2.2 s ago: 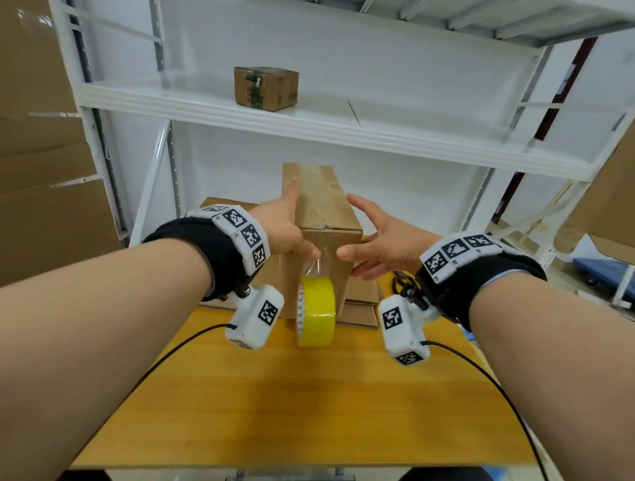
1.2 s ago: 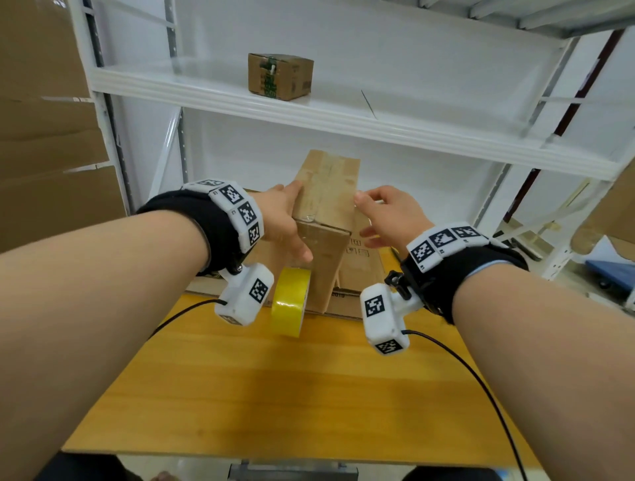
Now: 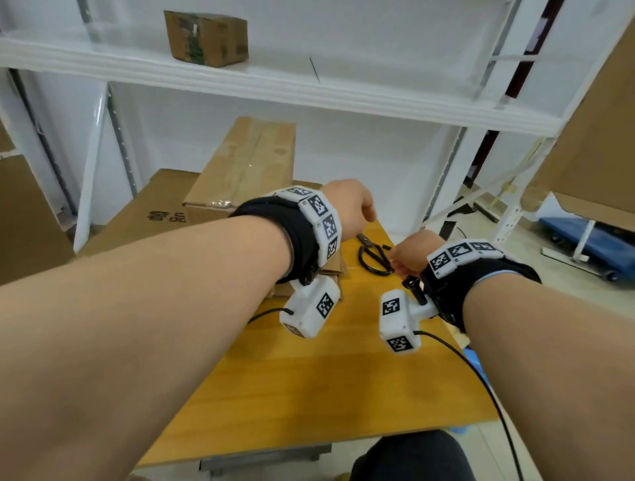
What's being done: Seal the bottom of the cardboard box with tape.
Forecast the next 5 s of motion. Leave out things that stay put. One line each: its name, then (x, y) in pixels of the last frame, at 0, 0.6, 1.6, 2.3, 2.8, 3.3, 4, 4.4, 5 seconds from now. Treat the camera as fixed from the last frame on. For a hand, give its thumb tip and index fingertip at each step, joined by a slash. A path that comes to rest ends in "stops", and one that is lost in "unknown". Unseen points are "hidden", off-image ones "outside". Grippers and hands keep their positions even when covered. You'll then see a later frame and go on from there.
yellow tape roll: hidden hidden (220, 312) (213, 276) (220, 273) (222, 276) (217, 277) (251, 302) (351, 278)
black scissors: (371, 252) (374, 256) (326, 253) (300, 250) (325, 262) (300, 264) (298, 267) (351, 295) (394, 292)
left hand: (352, 215)/(375, 217) (360, 238)/(374, 245) (245, 284)/(213, 293) (212, 243)/(189, 229) (221, 247)/(211, 251) (225, 246)/(214, 246) (222, 257)/(211, 255) (256, 286)/(254, 296) (359, 264)/(357, 266)
right hand: (389, 258)/(390, 255) (378, 265)/(390, 260) (299, 289)/(322, 271) (267, 280)/(305, 267) (304, 287)/(332, 292) (264, 285)/(298, 290) (271, 298)/(308, 291) (346, 320)/(368, 312) (401, 314)/(423, 311)

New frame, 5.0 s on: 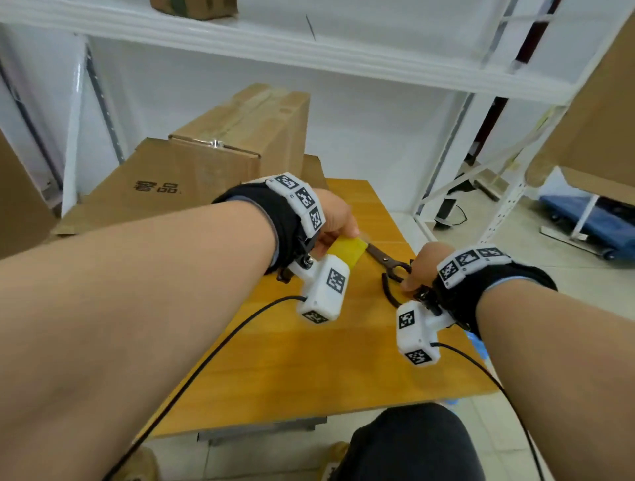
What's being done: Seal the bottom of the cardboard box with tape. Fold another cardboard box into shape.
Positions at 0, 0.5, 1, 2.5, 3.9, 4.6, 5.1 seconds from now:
long brown cardboard box: (246, 149) (246, 149) (246, 149) (232, 179) (239, 173) (262, 159) (241, 155)
yellow tape roll: (346, 252) (394, 211) (382, 223) hidden hidden hidden hidden
left hand: (355, 236)/(353, 238) (377, 215)/(398, 192) (374, 224)/(384, 201) (168, 171)/(202, 137) (201, 123)/(194, 125) (244, 164)/(193, 64) (194, 173)/(182, 2)
right hand: (397, 289)/(421, 286) (414, 248)/(412, 251) (403, 239)/(404, 235) (212, 200)/(238, 141) (240, 142)/(254, 123) (314, 114)/(313, 101) (205, 61)/(236, 19)

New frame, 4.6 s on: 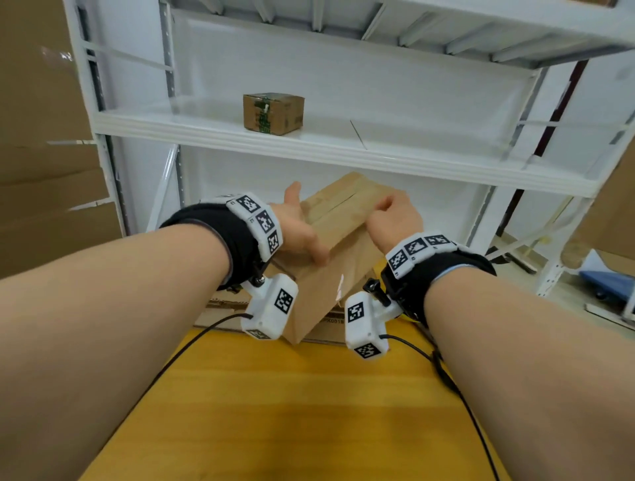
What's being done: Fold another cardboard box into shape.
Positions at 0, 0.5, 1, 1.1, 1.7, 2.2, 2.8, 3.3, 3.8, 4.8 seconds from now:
long brown cardboard box: (332, 248) (324, 248) (328, 186) (326, 182) (303, 238) (304, 239) (305, 232) (307, 239) (299, 237) (295, 235)
left hand: (331, 259)/(293, 184) (300, 268)/(304, 157) (287, 255)/(280, 133) (290, 260)/(273, 137) (288, 228)/(272, 165) (301, 185)/(310, 177) (304, 192)/(287, 189) (290, 160)/(286, 188) (321, 161)/(296, 167) (338, 286)/(341, 247)
right hand: (380, 218)/(378, 207) (312, 189)/(331, 160) (408, 132)/(415, 141) (392, 125)/(404, 125) (345, 180)/(345, 182) (342, 185)/(340, 184) (333, 195)/(334, 194) (310, 157)/(332, 200) (333, 177)/(337, 214) unknown

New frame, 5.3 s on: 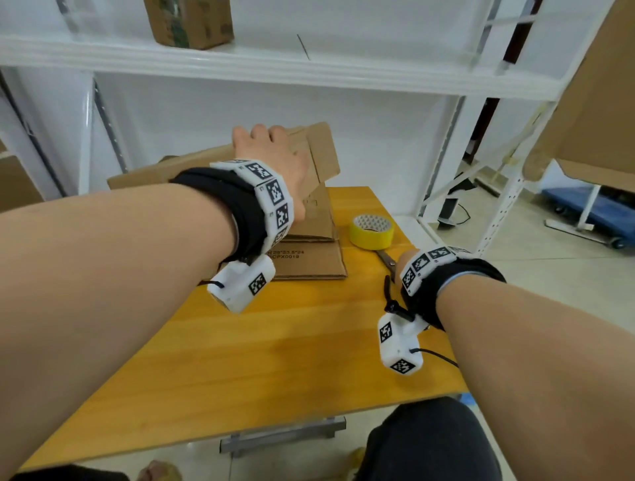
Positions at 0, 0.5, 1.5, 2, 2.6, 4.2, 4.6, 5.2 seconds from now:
long brown cardboard box: (238, 169) (215, 147) (216, 171) (215, 171) (217, 171) (220, 173) stops
black scissors: (397, 230) (394, 188) (307, 96) (279, 96) (272, 96) (329, 160) (322, 212) (314, 271)
left hand: (292, 209)/(287, 174) (245, 52)/(206, 43) (176, 73)/(184, 70) (172, 58)/(182, 63) (172, 59)/(178, 68) (187, 88)/(133, 50) (179, 85)/(166, 80) (207, 79)/(148, 48)

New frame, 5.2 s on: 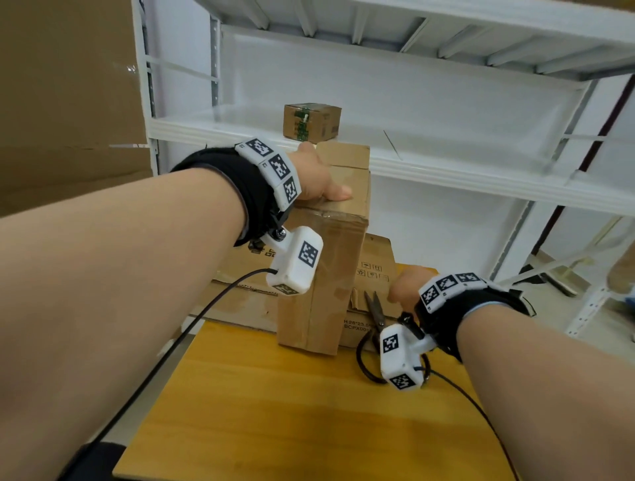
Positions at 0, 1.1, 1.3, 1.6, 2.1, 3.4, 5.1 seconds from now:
long brown cardboard box: (327, 248) (301, 239) (280, 245) (225, 264) (225, 264) (225, 264) (213, 265)
left hand: (351, 189)/(308, 160) (268, 173)/(251, 157) (248, 193)/(243, 175) (248, 191)/(217, 177) (231, 218)/(249, 218) (188, 233)/(163, 228) (151, 256)/(147, 258)
right hand: (386, 299)/(391, 291) (336, 193)/(359, 166) (318, 219)/(320, 177) (309, 242)/(305, 230) (292, 236)/(290, 234) (269, 234)/(267, 239) (247, 254)/(247, 253)

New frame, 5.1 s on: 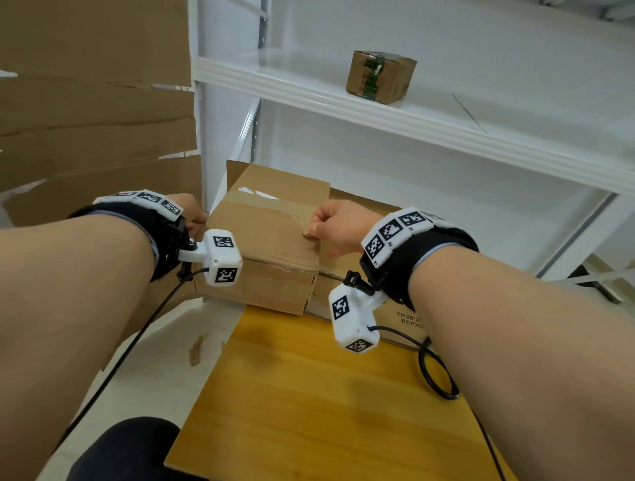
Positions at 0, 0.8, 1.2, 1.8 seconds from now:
long brown cardboard box: (268, 238) hidden hidden (195, 321)
right hand: (310, 231)/(309, 230) (345, 231)/(348, 233) (335, 233)/(335, 238) (325, 245)/(327, 246)

